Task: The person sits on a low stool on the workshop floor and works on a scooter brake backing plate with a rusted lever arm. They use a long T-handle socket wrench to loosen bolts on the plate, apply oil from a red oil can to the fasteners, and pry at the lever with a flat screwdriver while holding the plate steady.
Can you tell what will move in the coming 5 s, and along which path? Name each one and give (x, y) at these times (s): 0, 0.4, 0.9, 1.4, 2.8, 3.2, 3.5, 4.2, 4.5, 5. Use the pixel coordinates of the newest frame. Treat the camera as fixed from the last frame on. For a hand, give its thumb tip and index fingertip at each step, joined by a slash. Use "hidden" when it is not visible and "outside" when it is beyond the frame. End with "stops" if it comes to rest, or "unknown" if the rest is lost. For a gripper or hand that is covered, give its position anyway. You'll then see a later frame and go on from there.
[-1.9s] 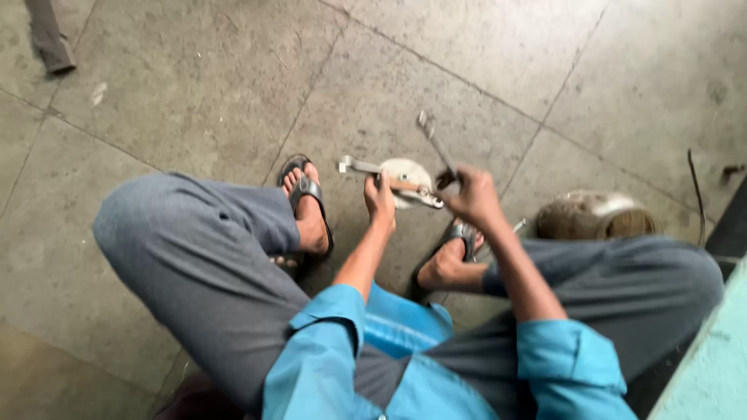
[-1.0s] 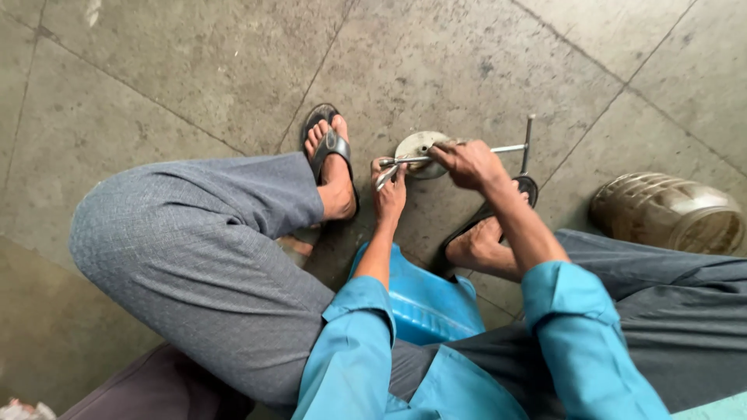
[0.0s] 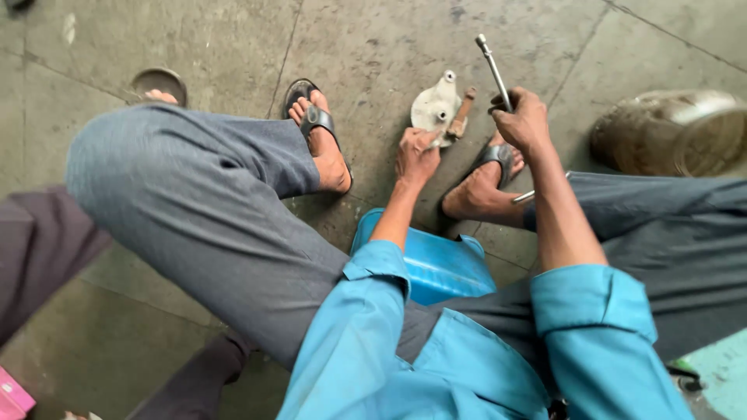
long T-handle socket wrench: (509, 111) (550, 137) (544, 155) (482, 139) (487, 149) (475, 140) (476, 144) (471, 139) stops
small steel spanner: (409, 138) (418, 133) (429, 128) hidden (432, 151) (437, 149) (441, 148) (439, 142) stops
left hand: (439, 141)/(440, 133) (454, 130)/(439, 134) (445, 141)/(431, 143) (435, 141)/(428, 142) (431, 152)/(436, 127) (435, 153)/(443, 137) (442, 152)/(443, 133) (440, 150)/(442, 131) (444, 149)/(445, 128) (440, 151)/(439, 139)
right hand: (495, 113)/(496, 98) (546, 130)/(550, 106) (547, 144)/(555, 126) (462, 140)/(477, 137) (481, 141)/(489, 129) (470, 142)/(475, 126) (470, 144)/(472, 126) (463, 140)/(468, 122) (461, 140)/(469, 122) (458, 141)/(464, 126)

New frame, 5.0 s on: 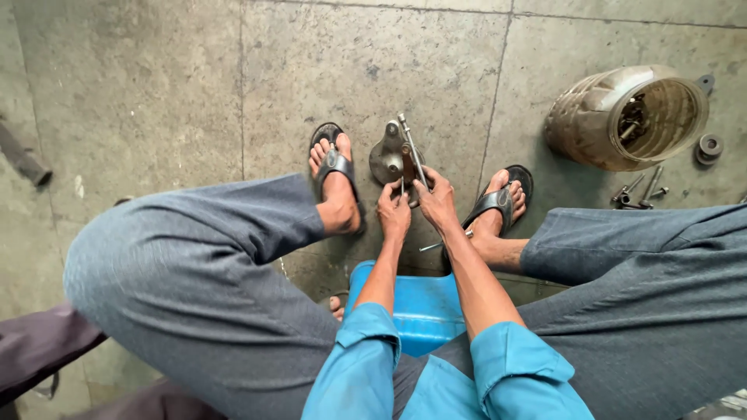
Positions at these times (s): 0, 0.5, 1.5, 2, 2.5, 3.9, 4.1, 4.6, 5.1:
metal brake backing plate with rusted lever: (396, 157) (393, 163) (406, 153) (407, 156) (382, 143) (379, 89) stops
long T-handle socket wrench: (423, 178) (449, 184) (495, 206) (628, 160) hidden (403, 46) (403, 48) (403, 55) (463, 119)
small steel spanner: (402, 187) (399, 193) (412, 180) (410, 182) (386, 169) (393, 113) stops
left hand: (406, 194)/(401, 184) (409, 188)/(398, 187) (417, 181)/(410, 175) (414, 182)/(408, 176) (387, 165)/(382, 162) (398, 108)/(392, 104) (395, 106)/(390, 101) (404, 109)/(389, 104) (397, 113)/(388, 107)
right hand: (416, 182)/(418, 167) (442, 186)/(441, 172) (537, 226)/(529, 216) (682, 240)/(662, 230) unknown

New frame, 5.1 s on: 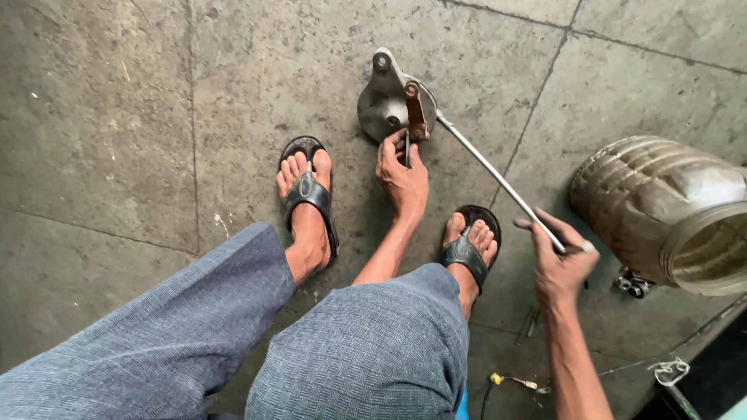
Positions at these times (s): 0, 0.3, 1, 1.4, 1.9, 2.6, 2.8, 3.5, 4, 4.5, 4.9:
metal brake backing plate with rusted lever: (396, 105) (399, 106) (399, 97) (395, 98) (393, 96) (389, 88) (390, 80) (382, 64) (382, 68) (366, 68) (378, 80)
long T-handle socket wrench: (500, 180) (506, 200) (502, 191) (492, 192) (486, 181) (453, 195) (454, 188) (451, 186) (444, 191) (422, 184) (427, 200)
small steel spanner: (407, 149) (407, 151) (399, 145) (395, 144) (388, 142) (372, 131) (369, 124) (361, 135) (356, 143) (355, 139) (354, 137)
left hand: (414, 145)/(405, 134) (413, 147)/(405, 137) (401, 141)/(397, 127) (398, 141)/(394, 127) (393, 139)/(390, 127) (387, 112)/(382, 116) (388, 114)/(382, 115) (407, 93)/(381, 103) (407, 89)/(378, 108) (375, 94)/(361, 105) (388, 106)/(366, 108)
right hand: (535, 219)/(537, 207) (559, 236)/(557, 224) (554, 227)/(550, 217) (545, 226)/(539, 216) (554, 210)/(529, 207) (508, 235)/(476, 233) (502, 238)/(483, 233) (488, 229)/(472, 219) (481, 235)/(461, 227) (464, 240)/(459, 217) (468, 239)/(446, 227)

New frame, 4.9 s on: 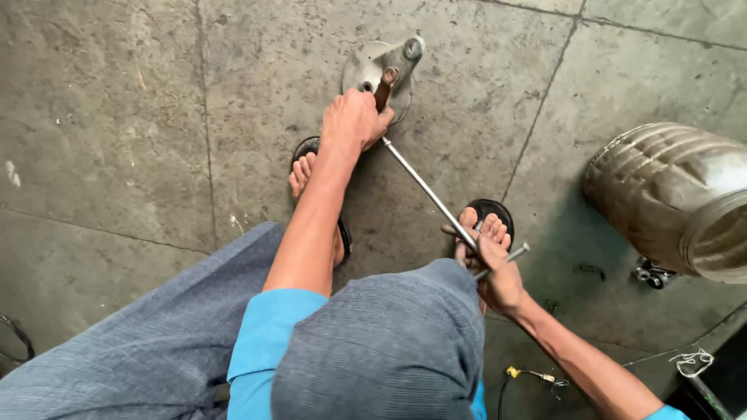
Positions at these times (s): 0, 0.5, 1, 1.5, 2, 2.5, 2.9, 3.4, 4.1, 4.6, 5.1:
metal brake backing plate with rusted lever: (379, 79) (393, 91) (391, 98) (387, 93) (398, 97) (396, 90) (398, 92) (386, 91) (395, 88) stops
long T-handle socket wrench: (433, 198) (443, 175) (437, 178) (434, 179) (429, 193) (447, 198) (451, 194) (428, 200) (449, 183) (443, 184) (430, 186)
small steel spanner: (358, 137) (357, 134) (345, 154) hidden hidden hidden hidden hidden hidden hidden hidden
left hand: (391, 105)/(369, 108) (394, 95)/(370, 102) (392, 95)/(378, 85) (389, 96)/(375, 96) (392, 109)/(366, 103) (393, 109)/(374, 105) (395, 109)/(376, 96) (398, 103)/(372, 92) (392, 104)/(370, 101) (395, 107)/(372, 105) (390, 108)/(367, 108)
right hand: (477, 237)/(454, 225) (493, 221)/(464, 214) (481, 224)/(460, 218) (475, 227)/(464, 219) (482, 257)/(466, 223) (471, 265)/(505, 215) (487, 237)/(475, 214) (482, 245)/(471, 214) (515, 238)/(521, 213) (503, 224)/(478, 210) (482, 240)/(472, 222)

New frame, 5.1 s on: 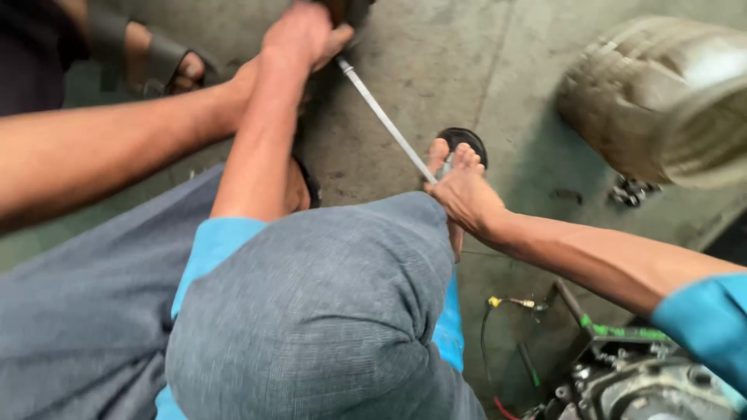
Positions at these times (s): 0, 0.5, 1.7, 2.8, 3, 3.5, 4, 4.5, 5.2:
metal brake backing plate with rusted lever: (347, 12) outside outside outside outside outside (342, 1) outside outside
long T-handle socket wrench: (391, 126) (405, 136) (396, 123) (390, 118) (387, 122) (397, 132) (404, 133) (392, 121) (391, 115)
small steel spanner: hidden (260, 65) (318, 36) hidden hidden hidden hidden (318, 43) (321, 26)
left hand: (345, 36)/(319, 38) (342, 45)/(316, 40) (309, 53)/(311, 43) (315, 51)/(313, 44) (313, 48)/(316, 47) (313, 40)/(313, 43) (318, 66)/(320, 58) (311, 55)/(311, 47) (312, 42)/(323, 31)
right hand: (447, 183)/(437, 165) (445, 192)/(522, 140) (444, 181)/(421, 170) (449, 200)/(438, 154) (446, 194)/(434, 161) (446, 200)/(497, 154) (461, 206)/(557, 192) (454, 170)/(432, 174) (433, 178)/(426, 161)

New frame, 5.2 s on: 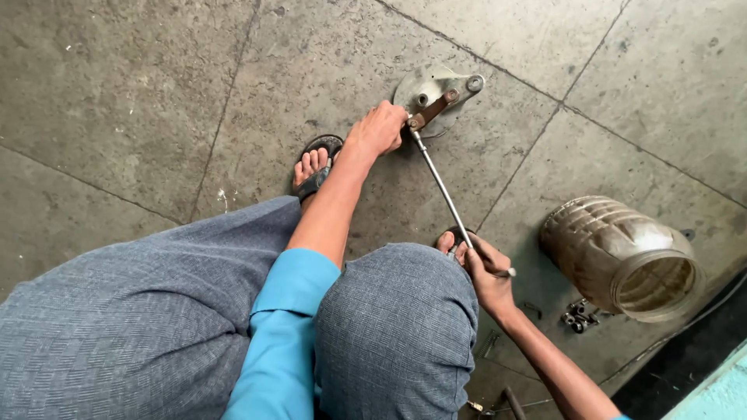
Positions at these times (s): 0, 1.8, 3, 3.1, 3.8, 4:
metal brake backing plate with rusted lever: (430, 100) (439, 91) (443, 104) (444, 97) (442, 104) (441, 103)
long T-handle socket wrench: (445, 195) hidden (452, 196) (456, 190) (483, 206) (479, 204)
left hand: (394, 128)/(402, 123) (420, 122)/(413, 125) (418, 124)/(419, 124) (419, 122)/(420, 122) (420, 137)/(414, 143) (420, 131)/(415, 144)

